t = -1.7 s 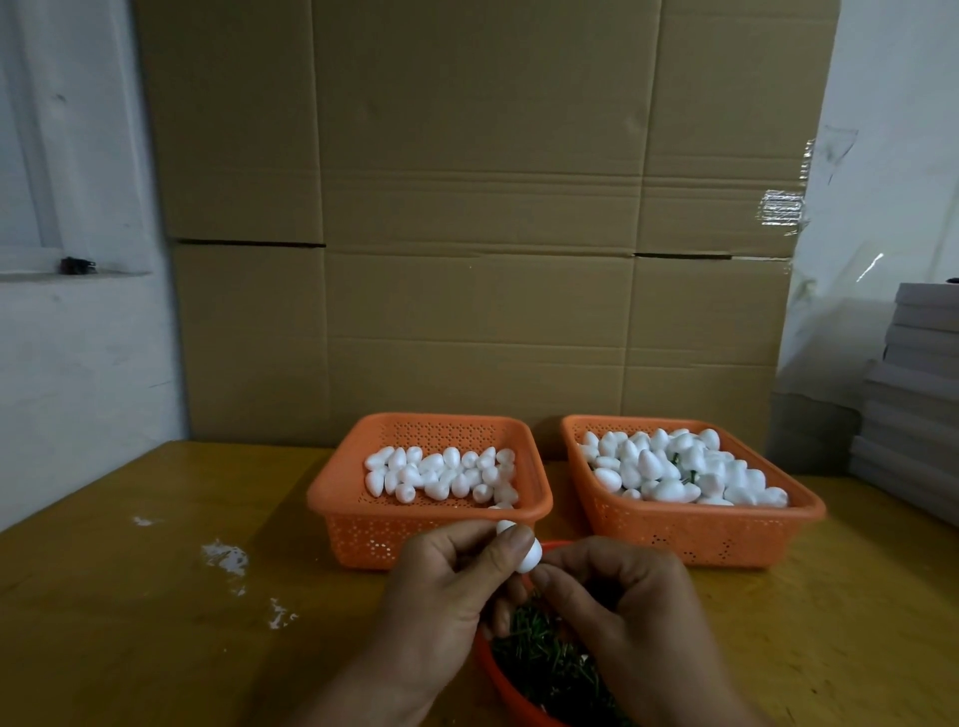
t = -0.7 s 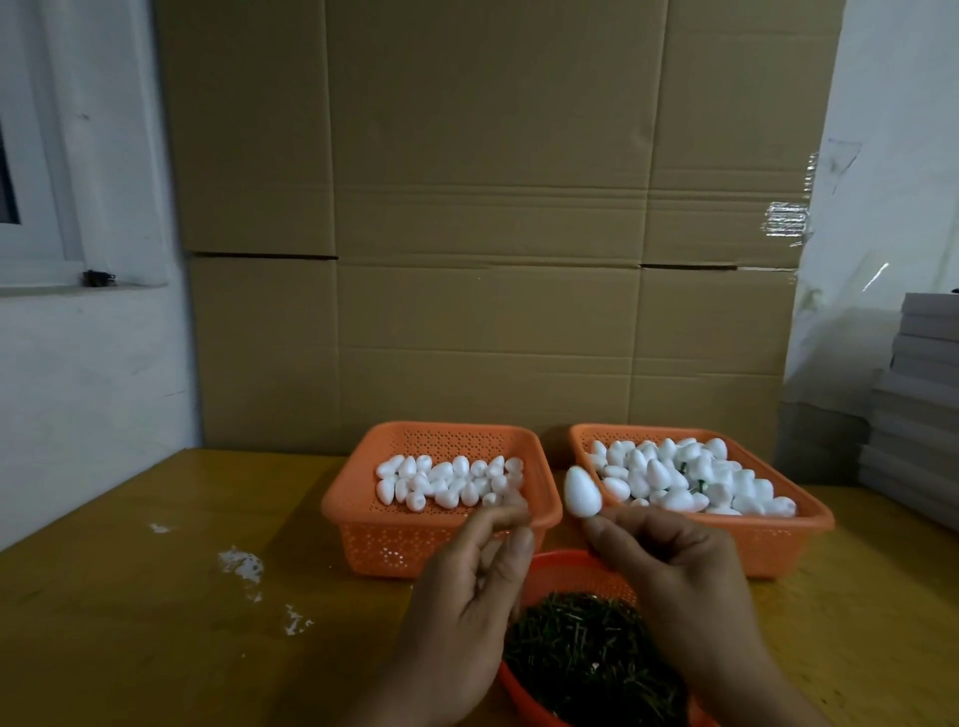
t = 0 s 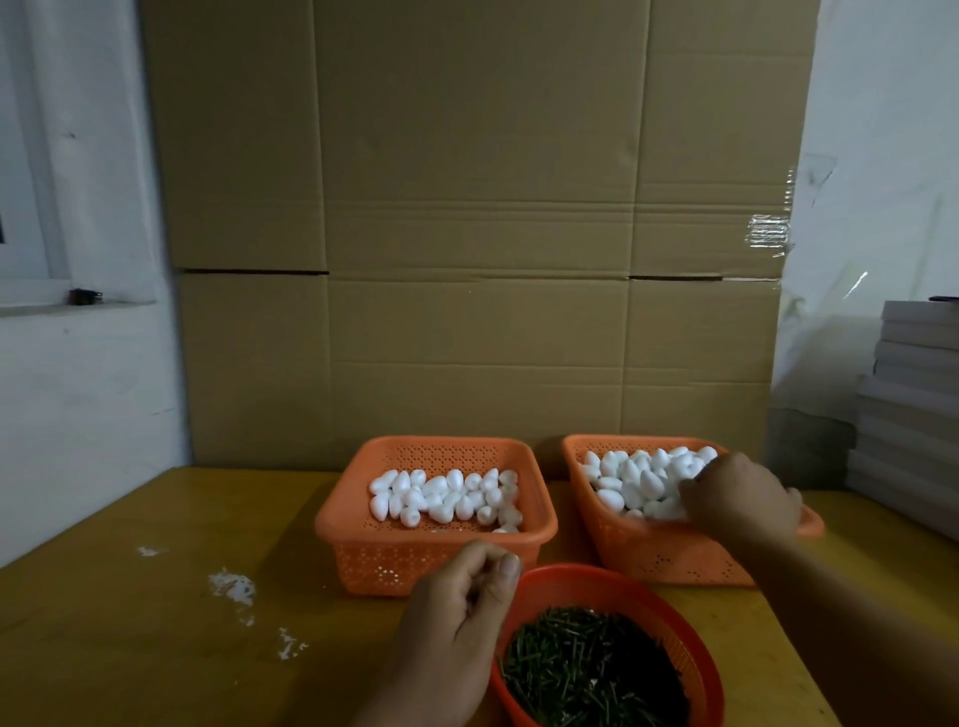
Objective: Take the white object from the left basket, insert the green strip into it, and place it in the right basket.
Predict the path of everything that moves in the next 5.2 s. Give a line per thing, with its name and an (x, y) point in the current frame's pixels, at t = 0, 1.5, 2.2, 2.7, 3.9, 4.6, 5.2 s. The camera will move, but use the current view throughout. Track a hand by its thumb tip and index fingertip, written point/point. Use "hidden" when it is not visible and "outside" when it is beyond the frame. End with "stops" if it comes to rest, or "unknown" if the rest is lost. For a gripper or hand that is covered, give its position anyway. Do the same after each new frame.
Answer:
white foam bud: hidden hidden (514, 470) (532, 509) (538, 569) (534, 581) (530, 579)
left hand: (523, 558)/(531, 582) (522, 521)/(514, 481) (521, 480)/(527, 468) (539, 520)/(554, 482) (547, 561)/(561, 572) (532, 553)/(542, 570) (528, 546)/(547, 562)
right hand: (699, 477)/(706, 493) (623, 555)/(626, 571) (601, 582)/(600, 580) (589, 632)/(578, 623) (565, 685)/(562, 669) (575, 641)/(592, 655) (574, 604)/(552, 618)

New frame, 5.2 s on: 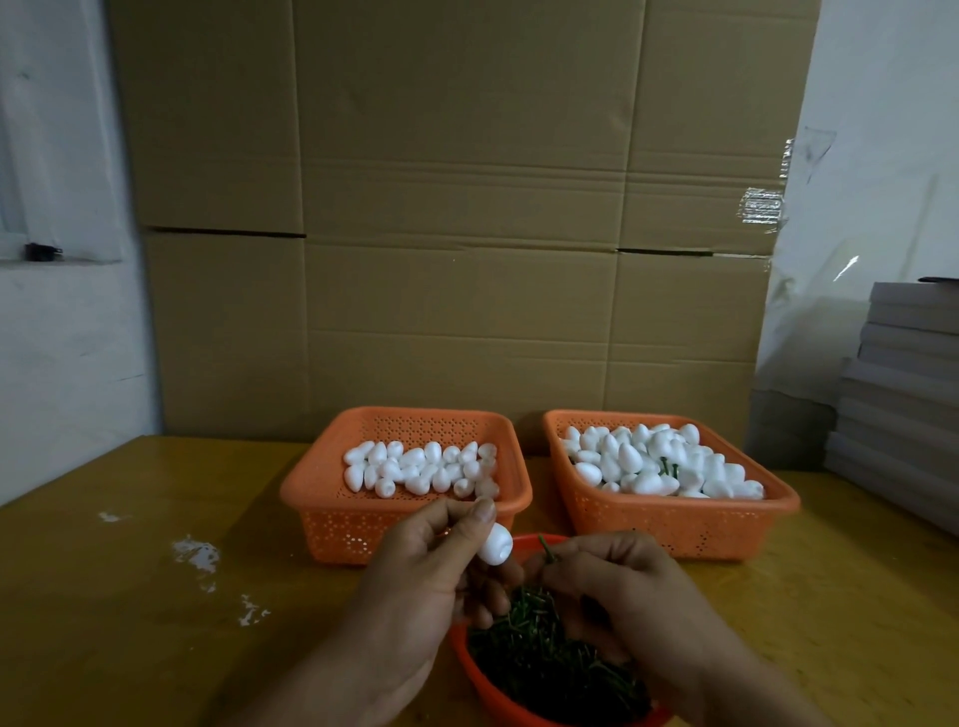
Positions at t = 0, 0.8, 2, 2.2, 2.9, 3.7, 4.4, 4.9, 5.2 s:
white foam bud: (494, 544) (484, 535) (487, 540) (485, 539) (490, 547) (506, 512) (576, 452) (647, 435) hidden
short green stem: (547, 549) hidden (503, 542) (501, 541) hidden hidden hidden hidden hidden
left hand: (493, 510)/(513, 527) (482, 497)/(508, 515) (490, 489)/(508, 538) (491, 489)/(500, 539) (505, 511)/(497, 543) (526, 526)/(537, 540) (527, 558)/(524, 485) (530, 573)/(532, 536) (531, 578)/(530, 553)
right hand: (541, 571)/(516, 584) (564, 518)/(526, 535) (508, 565)/(507, 559) (505, 559)/(490, 528) (507, 570)/(497, 573) (503, 558)/(493, 564) (571, 488)/(563, 507) (655, 444)/(663, 466) (650, 439)/(672, 459)

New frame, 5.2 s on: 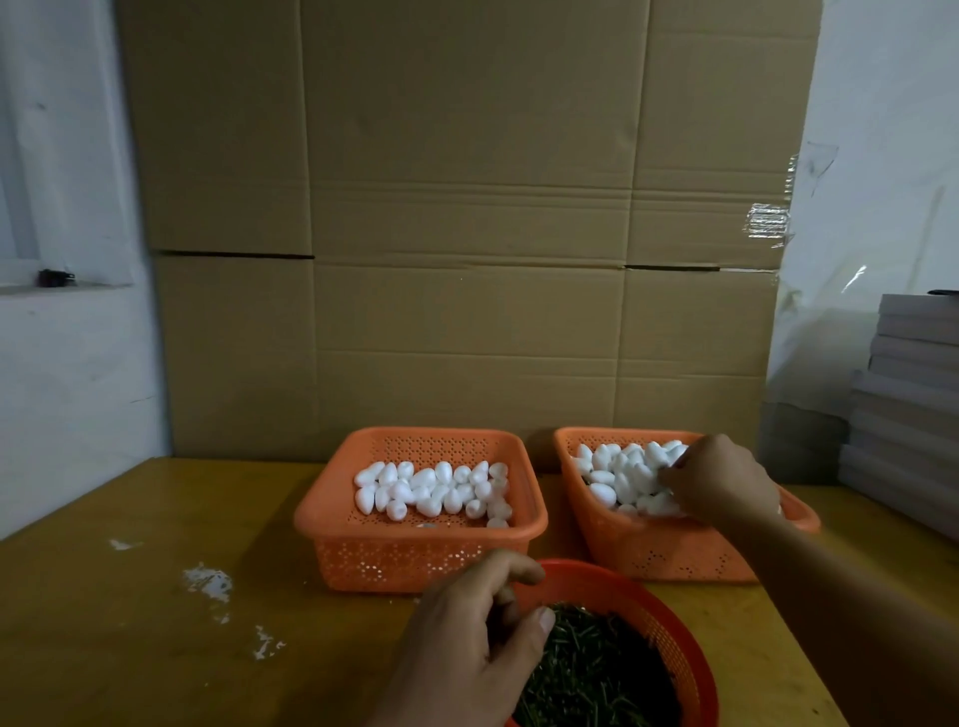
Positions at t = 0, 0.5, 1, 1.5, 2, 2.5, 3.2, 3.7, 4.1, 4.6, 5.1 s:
white foam bud: hidden hidden hidden hidden hidden hidden (461, 456) (478, 464) (515, 537) (502, 580) (513, 560)
left hand: (555, 613)/(553, 587) (501, 532)/(479, 600) (422, 475)/(430, 482) (436, 525)/(434, 475) (451, 567)/(453, 468) (459, 544)/(452, 495) (462, 462)/(472, 446) (488, 478)/(499, 455) (543, 562)/(535, 519) (545, 610)/(573, 564) (526, 537)/(562, 563)
right hand: (665, 460)/(687, 479) (675, 466)/(653, 458) (616, 547)/(601, 547) (612, 555)/(598, 559) (614, 553)/(600, 555) (612, 556)/(601, 559) (605, 566)/(591, 571) (601, 574)/(585, 575) (597, 579)/(583, 583) (560, 638)/(546, 632) (532, 693)/(543, 667)

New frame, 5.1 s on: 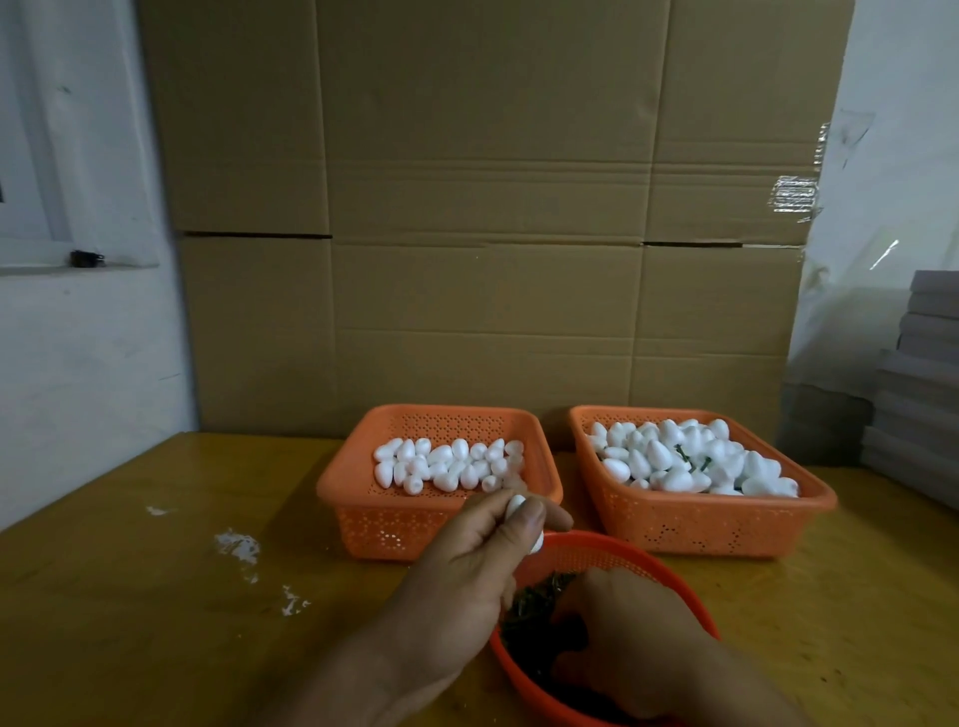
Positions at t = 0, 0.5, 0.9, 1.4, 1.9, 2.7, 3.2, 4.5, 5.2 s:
white foam bud: (526, 523) (520, 527) (516, 527) (515, 535) (522, 547) (528, 543) (534, 515) (699, 440) hidden
left hand: (539, 501)/(574, 527) (516, 503)/(543, 498) (517, 498)/(538, 507) (523, 492)/(536, 514) (527, 497)/(532, 540) (535, 500)/(539, 533) (554, 509)/(564, 537) (574, 553)/(572, 549) (566, 551)/(522, 606)
right hand: (544, 651)/(555, 629) (564, 605)/(570, 613) (560, 571)/(558, 557) (569, 574)/(555, 550) (550, 569)/(540, 548) (542, 571)/(525, 552) (546, 557)/(537, 561) (708, 453)/(713, 479) (706, 449)/(708, 447)

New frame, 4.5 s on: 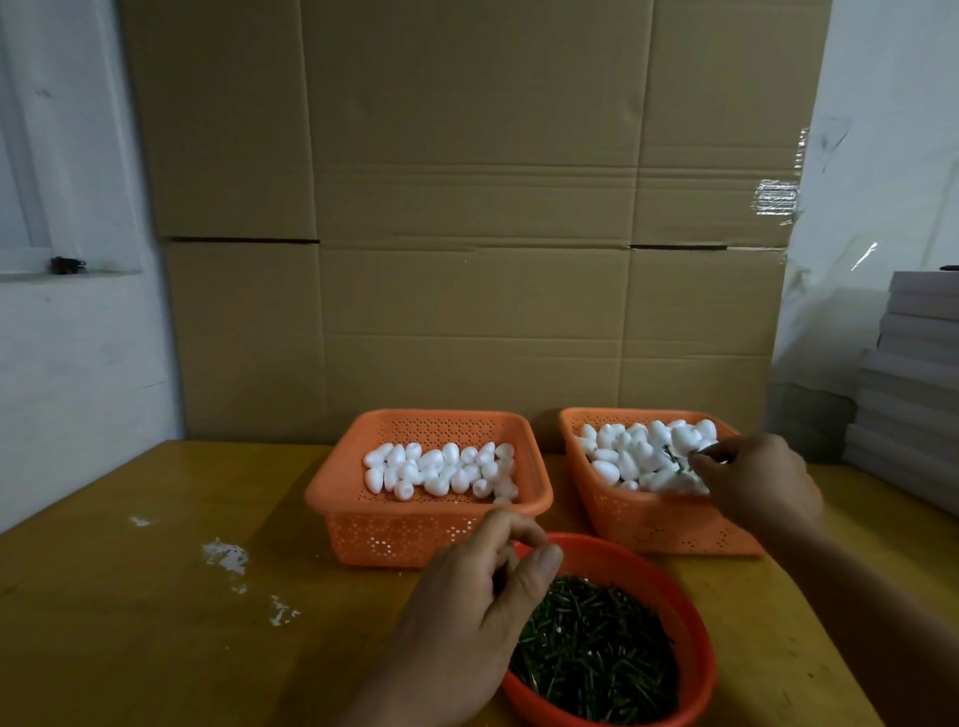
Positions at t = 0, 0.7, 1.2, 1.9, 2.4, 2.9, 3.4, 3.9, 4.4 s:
white foam bud: hidden hidden hidden hidden hidden (455, 458) (500, 477) (533, 571) (534, 564)
left hand: (563, 557)/(562, 552) (555, 555)/(513, 611) (434, 443)/(423, 470) (411, 490)/(412, 440) (404, 494)/(408, 454) (466, 469)/(469, 460) (509, 481)/(523, 475) (541, 547)/(562, 545) (546, 546)/(551, 572)
right hand: (696, 454)/(701, 479) (694, 449)/(696, 448) (630, 535)/(608, 512) (627, 521)/(611, 515) (621, 527)/(606, 531) (614, 540)/(599, 543) (604, 552)/(585, 554) (563, 622)/(591, 628) (541, 670)/(553, 631)

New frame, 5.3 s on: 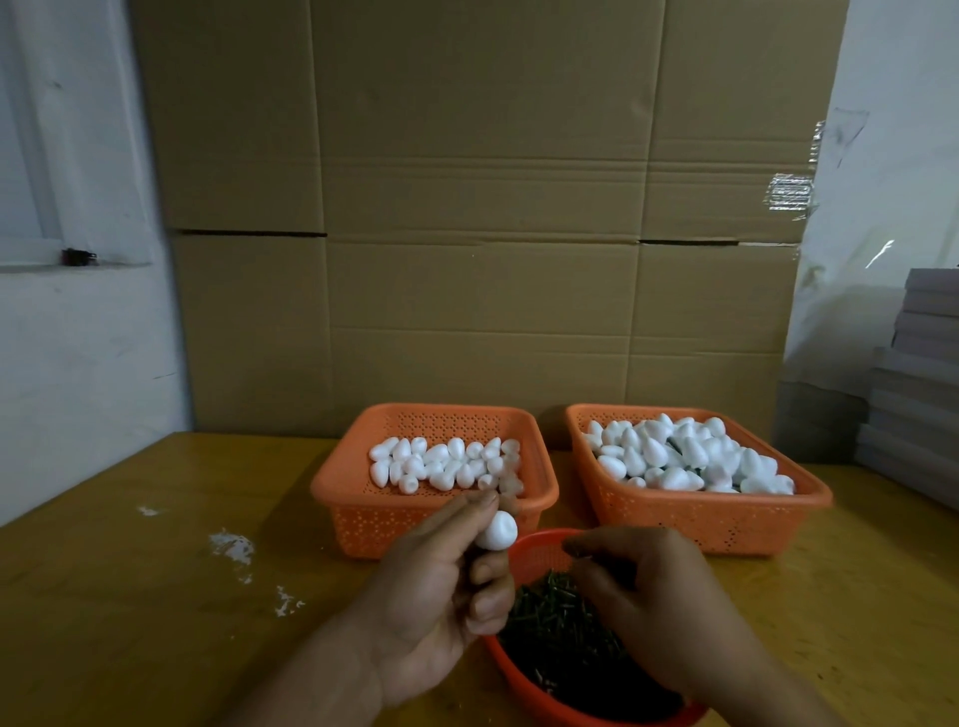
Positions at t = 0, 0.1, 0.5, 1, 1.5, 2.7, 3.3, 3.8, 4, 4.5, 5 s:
white foam bud: (498, 531) (497, 533) (498, 541) (500, 549) (507, 556) (528, 519) (529, 516) (665, 436) (679, 431) (673, 439) (668, 436)
short green stem: hidden (590, 549) (539, 567) (522, 552) (524, 559) hidden hidden hidden hidden hidden hidden
left hand: (504, 500)/(522, 522) (505, 497)/(506, 544) (502, 486)/(522, 538) (513, 491)/(508, 556) (524, 502)/(520, 545) (551, 532)/(558, 540) (551, 537)/(562, 519) (553, 556)/(560, 566) (551, 562)/(556, 567) (551, 564)/(551, 586) (531, 527)/(492, 606)
right hand: (572, 561)/(553, 555) (573, 559)/(558, 551) (547, 562)/(547, 566) (543, 583)/(530, 547) (527, 572)/(520, 549) (539, 567)/(529, 561) (547, 565)/(536, 564) (673, 458)/(665, 460) (691, 446)/(684, 462) (669, 427)/(684, 469) (696, 448)/(672, 433)

